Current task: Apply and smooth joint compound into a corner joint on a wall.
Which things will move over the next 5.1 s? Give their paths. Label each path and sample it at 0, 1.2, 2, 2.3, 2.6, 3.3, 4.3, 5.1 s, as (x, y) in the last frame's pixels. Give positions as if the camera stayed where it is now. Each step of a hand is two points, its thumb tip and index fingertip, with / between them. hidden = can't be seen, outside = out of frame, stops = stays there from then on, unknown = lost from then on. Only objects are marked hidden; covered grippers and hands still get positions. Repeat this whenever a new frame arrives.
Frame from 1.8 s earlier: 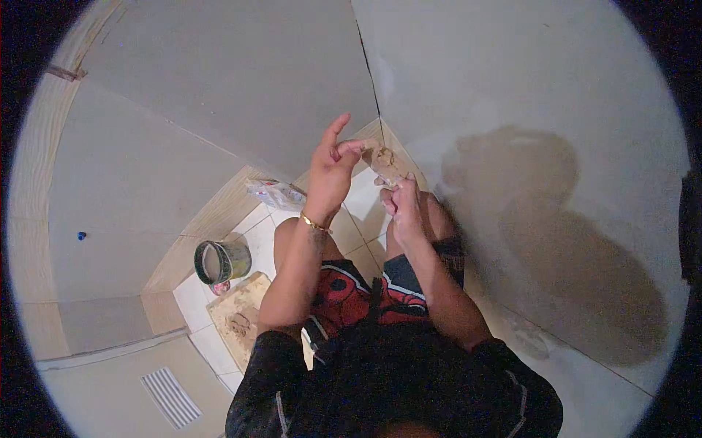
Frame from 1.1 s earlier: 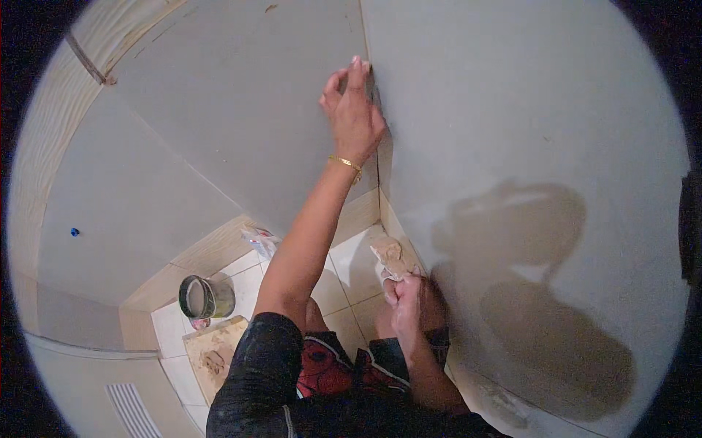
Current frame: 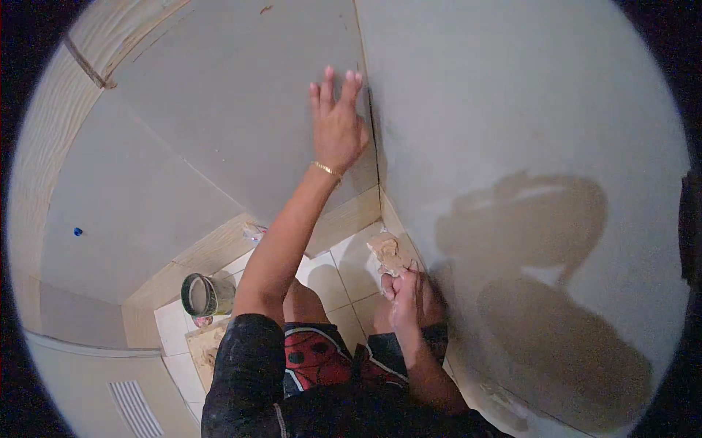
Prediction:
putty knife loaded with tan joint compound: (391, 254) (394, 254) (382, 254) (392, 249) (407, 249) (392, 248) stops
left hand: (353, 116)/(356, 74) (356, 156)/(362, 116) (325, 268)/(324, 208) (340, 248)/(334, 202) (352, 207)/(333, 164) (363, 160)/(371, 120) (366, 165)/(374, 132) (340, 258)/(330, 206)
right hand: (404, 266)/(390, 268) (402, 267)/(389, 264) (412, 261)/(383, 269) (418, 249)/(388, 261) (422, 256)/(401, 260) (406, 257)/(400, 251) (409, 256)/(398, 251) (414, 253)/(408, 241)

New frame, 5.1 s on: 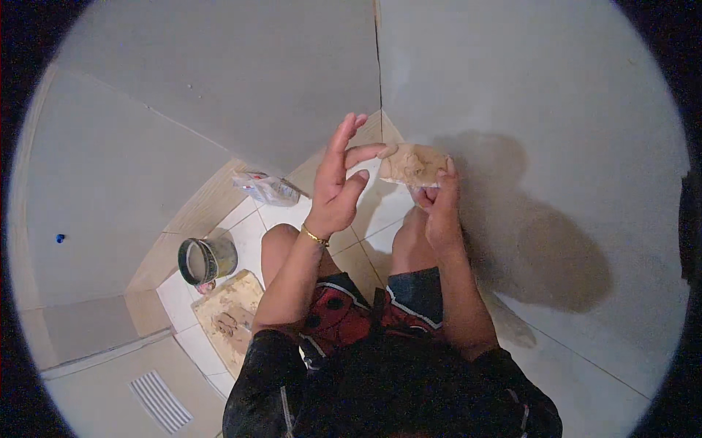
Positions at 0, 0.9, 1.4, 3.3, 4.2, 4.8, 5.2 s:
putty knife loaded with tan joint compound: (414, 166) (428, 192) (414, 197) (422, 146) (426, 144) (426, 154) (440, 157)
left hand: (363, 174)/(347, 113) (378, 74)/(376, 31) (374, 91)/(380, 61) (358, 167)/(342, 109) (352, 162)/(334, 110) (364, 167)/(354, 111) (361, 164)/(348, 102)
right hand: (443, 164)/(431, 154) (445, 201)/(438, 193) (426, 205)/(428, 196) (449, 146)/(416, 145) (461, 147)/(432, 140) (459, 151)/(438, 140) (462, 164)/(440, 159)

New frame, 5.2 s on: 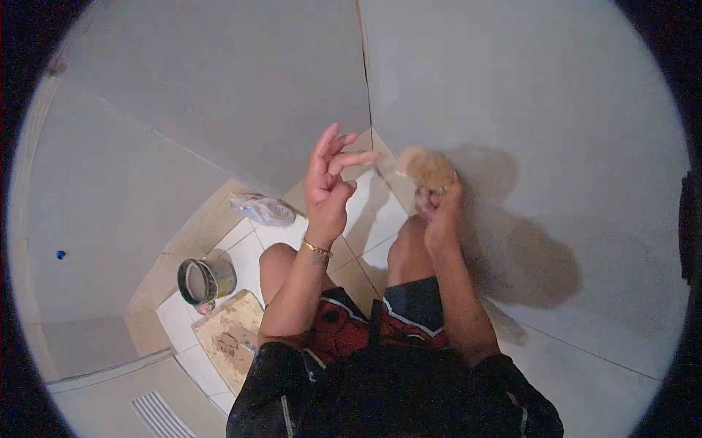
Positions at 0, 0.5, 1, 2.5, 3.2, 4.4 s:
putty knife loaded with tan joint compound: (426, 171) (400, 210) (402, 212) (404, 184) (394, 176) (398, 180)
left hand: (352, 181)/(337, 124) (358, 88)/(356, 49) (360, 108)/(361, 76) (331, 157)/(339, 134) (346, 199)/(330, 162) (351, 115)/(338, 79)
right hand: (447, 175)/(426, 173) (409, 220)/(415, 208) (412, 232)/(419, 205) (427, 186)/(404, 191) (412, 177)/(399, 172) (405, 190)/(411, 178)

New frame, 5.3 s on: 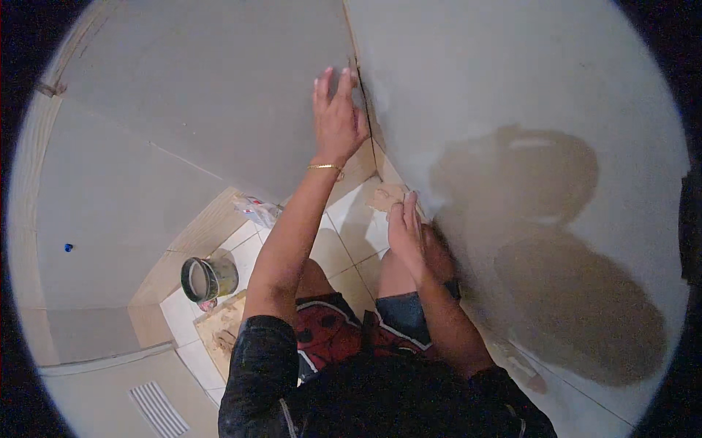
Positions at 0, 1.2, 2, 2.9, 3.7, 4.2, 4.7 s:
putty knife loaded with tan joint compound: (389, 198) (390, 186) (363, 149) (412, 311) (381, 360) (412, 344) (418, 299)
left hand: (356, 111)/(352, 74) (335, 153)/(316, 95) (292, 156)/(293, 100) (353, 108)/(371, 82) (354, 98)/(360, 69) (361, 173)/(373, 144) (358, 278)/(358, 271)
right hand: (394, 214)/(400, 201) (410, 187)/(392, 186) (391, 144)/(368, 153) (420, 334)/(424, 325) (379, 377)/(419, 370) (396, 363)/(438, 359) (438, 323)/(436, 303)

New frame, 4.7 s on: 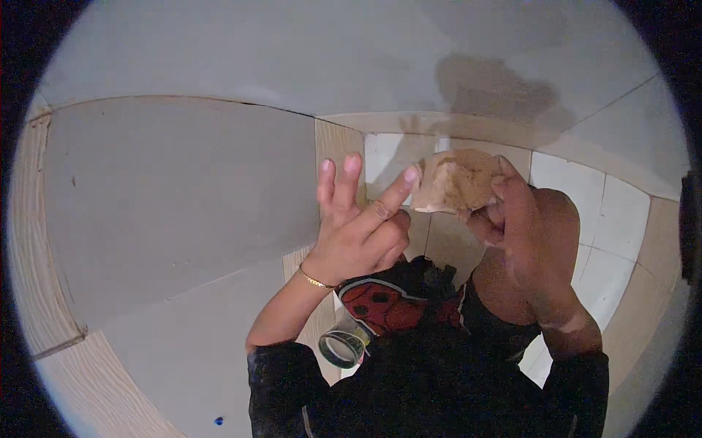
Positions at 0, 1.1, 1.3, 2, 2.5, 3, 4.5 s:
putty knife loaded with tan joint compound: (457, 182) (448, 172) (440, 167) (427, 180) (438, 175) (446, 158) (479, 166)
left hand: (396, 224)/(388, 219) (398, 223)/(365, 183) (412, 216)/(379, 167) (401, 199)/(377, 159) (408, 191)/(399, 155) (373, 196)/(353, 143) (286, 112)/(284, 114)
right hand: (498, 180)/(481, 165) (470, 192)/(464, 173) (461, 185)/(454, 176) (438, 186)/(425, 177) (452, 168)/(432, 187) (460, 158)/(435, 162) (511, 159)/(498, 168)

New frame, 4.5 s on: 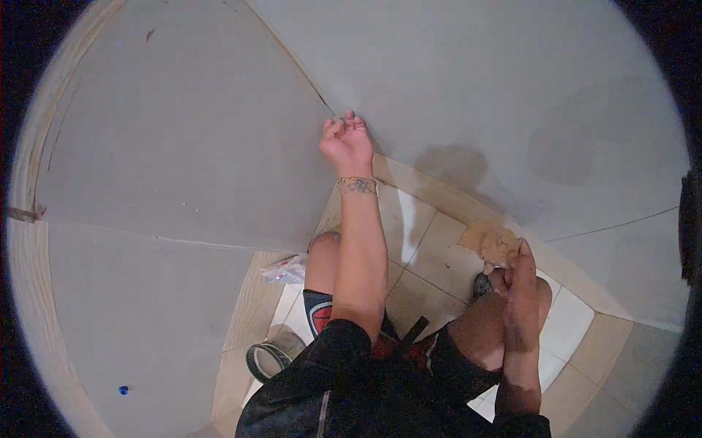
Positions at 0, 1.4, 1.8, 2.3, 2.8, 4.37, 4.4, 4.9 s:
left hand: (336, 122)/(332, 122) (324, 123)/(329, 129) (311, 102)/(315, 100) (303, 140)/(305, 140) (323, 113)/(325, 114) (338, 122)/(334, 118) (336, 124)/(331, 120) (334, 140)/(331, 126)

